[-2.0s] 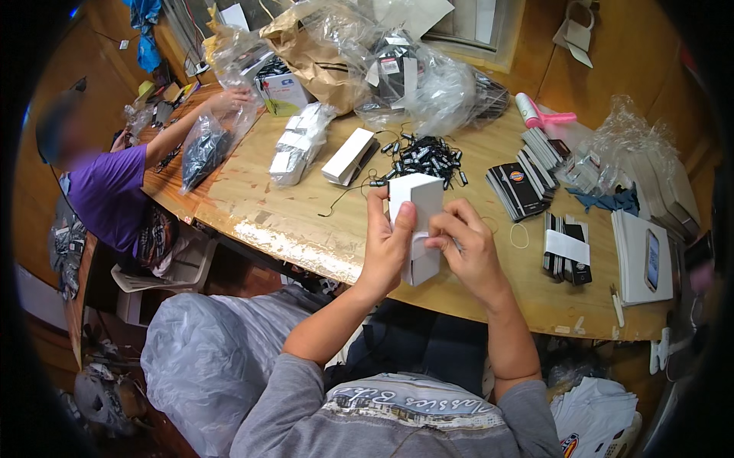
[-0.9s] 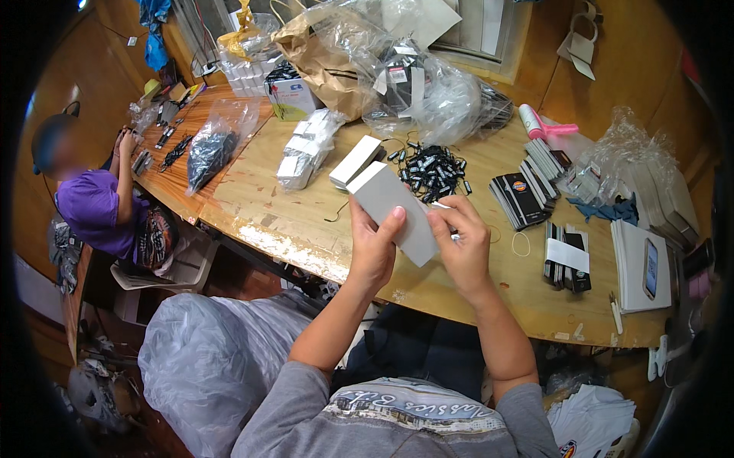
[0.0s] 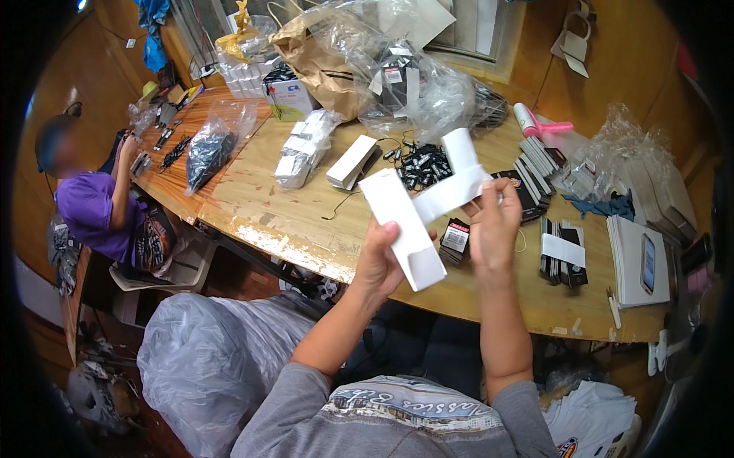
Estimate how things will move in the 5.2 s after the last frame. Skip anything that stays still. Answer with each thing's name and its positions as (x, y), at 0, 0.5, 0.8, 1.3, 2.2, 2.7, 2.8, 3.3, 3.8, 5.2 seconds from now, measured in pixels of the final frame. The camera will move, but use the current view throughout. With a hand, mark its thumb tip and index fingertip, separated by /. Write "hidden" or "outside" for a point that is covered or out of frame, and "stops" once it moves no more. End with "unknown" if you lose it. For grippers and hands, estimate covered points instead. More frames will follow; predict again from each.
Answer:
stack of long white tags: (403, 229) (370, 209) (363, 211) (354, 213) (366, 232) stops
white paper band: (459, 183) (463, 241) (399, 275) (407, 272) (553, 185) (459, 243) (417, 309) (392, 299) (432, 332) (410, 328)
left hand: (395, 224)/(402, 195) (362, 205)/(347, 186) (357, 214)/(334, 193) (328, 211)/(359, 184) (369, 250)/(391, 232) (393, 304)/(384, 243) (412, 352)/(402, 256) (407, 276)/(437, 264) (429, 292)/(442, 265) (422, 298)/(439, 306)
right hand: (484, 181)/(485, 186) (491, 215)/(482, 207) (389, 240)/(421, 199) (389, 259)/(393, 218) (565, 186)/(570, 192) (482, 283)/(491, 281) (428, 308)/(453, 306) (397, 351)/(424, 328) (435, 322)/(425, 315) (414, 363)/(421, 310)

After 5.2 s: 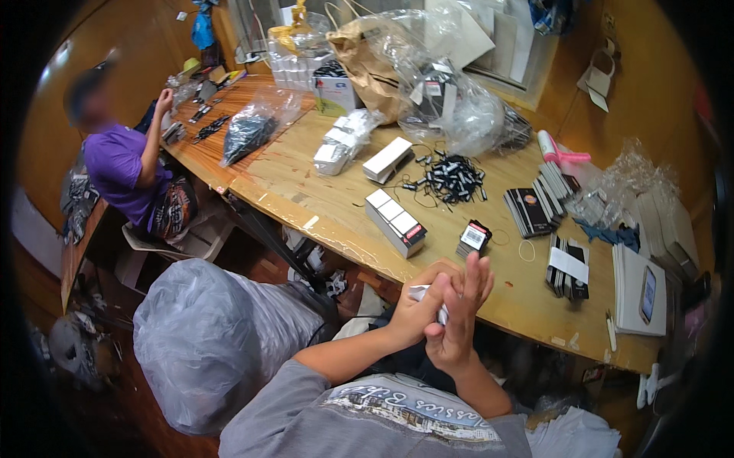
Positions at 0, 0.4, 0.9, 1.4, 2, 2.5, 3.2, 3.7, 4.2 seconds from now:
stack of long white tags: (396, 222) (396, 222) (396, 222) (396, 222) (395, 224) (395, 228) (368, 202) (350, 198) (349, 196)
white paper band: (430, 301) (407, 299) (306, 260) hidden hidden hidden hidden hidden hidden
left hand: (444, 275)/(457, 287) (435, 281)/(425, 298) (317, 249)/(306, 251) (294, 238)/(290, 230) (380, 237)/(418, 209) (384, 240)/(406, 219) (365, 222)/(371, 191) (340, 221)/(367, 183) (394, 226)/(423, 185)
right hand: (430, 334)/(444, 281) (442, 357)/(462, 276) (477, 314)/(497, 264) (522, 287)/(530, 266) (520, 230)/(550, 216) (508, 229)/(535, 203) (510, 224)/(541, 194) (522, 207)/(543, 202) (542, 223)/(550, 216)

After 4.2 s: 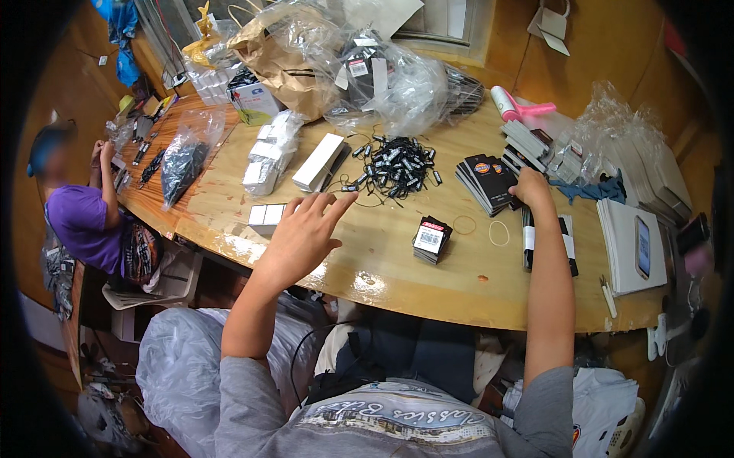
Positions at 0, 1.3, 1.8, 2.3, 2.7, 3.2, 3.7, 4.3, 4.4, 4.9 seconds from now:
stack of long white tags: (282, 219) (282, 219) (282, 219) (282, 219) (294, 220) (347, 231) (371, 232) stops
stack of black Dickies tags: (487, 183) (455, 165) (505, 153) (371, 202) (363, 214) (389, 218) (421, 220) stops
pile of black string fasteners: (398, 166) hidden (449, 162) stops
stack of small barcode tags: (431, 237) (431, 237) (431, 237) (431, 237) (431, 237) (431, 237) (450, 232) (467, 228) (474, 226) (465, 279)
right hand: (512, 191)/(519, 181) (462, 197)/(473, 153) (500, 170)/(514, 143) (370, 218)/(390, 163) (366, 234)/(377, 198) (385, 239)/(396, 201) (438, 270)/(438, 203) (464, 255)/(457, 194) (467, 250)/(464, 189) (465, 294)/(465, 235)

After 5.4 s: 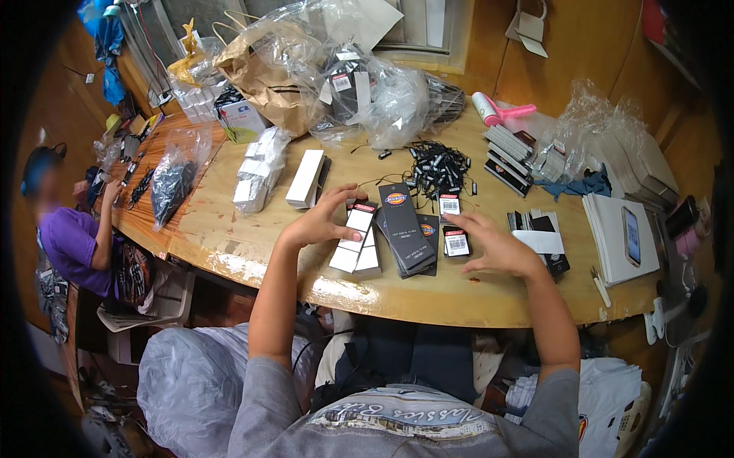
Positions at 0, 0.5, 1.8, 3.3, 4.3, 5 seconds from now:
set of black and white hang tags: hidden hidden (389, 215) (452, 173) (396, 169) (384, 273)
left hand: (360, 242)/(365, 195) (365, 224)/(353, 185) (370, 187)/(367, 184) (455, 149)/(453, 129) (395, 136)/(399, 128) (388, 249)/(396, 241)
right hand: (463, 264)/(448, 213) (404, 213)/(394, 180) (456, 198)/(463, 188) (475, 121)/(475, 122) (500, 166)/(498, 146) (541, 217)/(540, 213)

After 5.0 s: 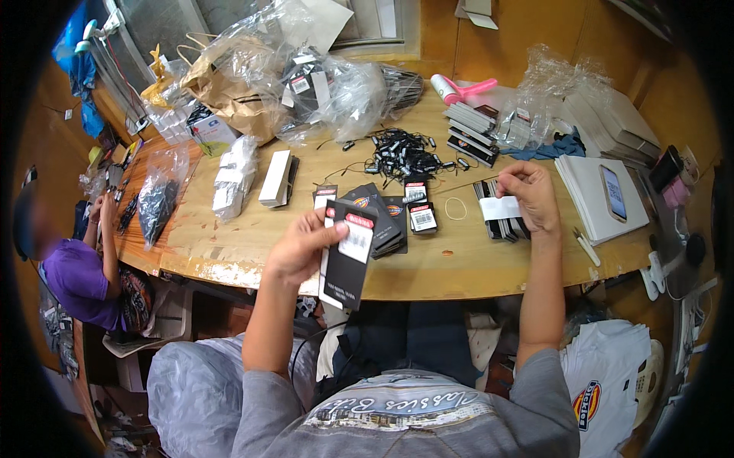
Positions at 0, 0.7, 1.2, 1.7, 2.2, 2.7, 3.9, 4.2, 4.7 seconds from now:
set of black and white hang tags: (346, 252) (388, 254) (393, 251) (397, 256) (402, 262) (408, 260) (420, 262) stops
black string fastener: (500, 183) (446, 250) (434, 240) (432, 243) (436, 257) (437, 256) (431, 264) stops
left hand: (346, 228)/(355, 220) (386, 240)/(384, 233) (403, 246)/(389, 238) (410, 258)/(400, 246) (416, 275)/(421, 262) (411, 260)/(402, 254) (407, 264)/(412, 252) (409, 274)/(422, 257) (417, 276)/(430, 257)
right hand: (501, 179)/(500, 176) (453, 245)/(455, 236) (436, 248)/(436, 237) (433, 250)/(442, 245) (436, 254)/(444, 249) (434, 262)/(442, 258) (429, 268)/(440, 261) (434, 271)/(443, 265) (444, 271)/(447, 264)

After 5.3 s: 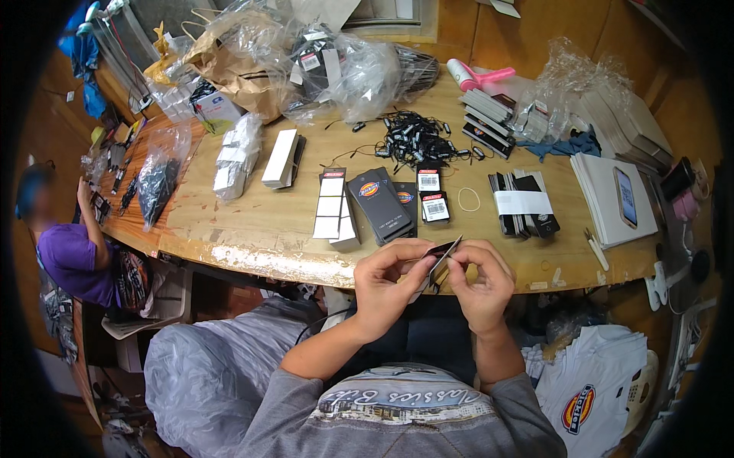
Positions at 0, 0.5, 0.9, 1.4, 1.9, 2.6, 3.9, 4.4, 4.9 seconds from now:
set of black and white hang tags: (434, 262) (440, 261) (412, 297) (392, 253) (406, 265) (409, 282) (371, 324) (274, 248) (278, 238)
black string fastener: (446, 262) (448, 265) (442, 266) (477, 263) (466, 266) (455, 271) (444, 275) (317, 282) hidden
left hand: (428, 261)/(427, 247) (432, 274)/(441, 259) (425, 263)/(423, 265) (372, 255)/(364, 255) (420, 273)/(431, 260) (437, 279)/(435, 251) (387, 311)/(403, 287) (267, 275)/(269, 263) (265, 245)/(270, 233)
right hand: (450, 260)/(458, 255) (452, 262)/(460, 257) (437, 271)/(444, 265) (472, 269)/(470, 254) (472, 266)/(461, 259) (467, 264)/(456, 263) (452, 268)/(443, 268) (357, 299)/(342, 294) (367, 319)/(353, 311)

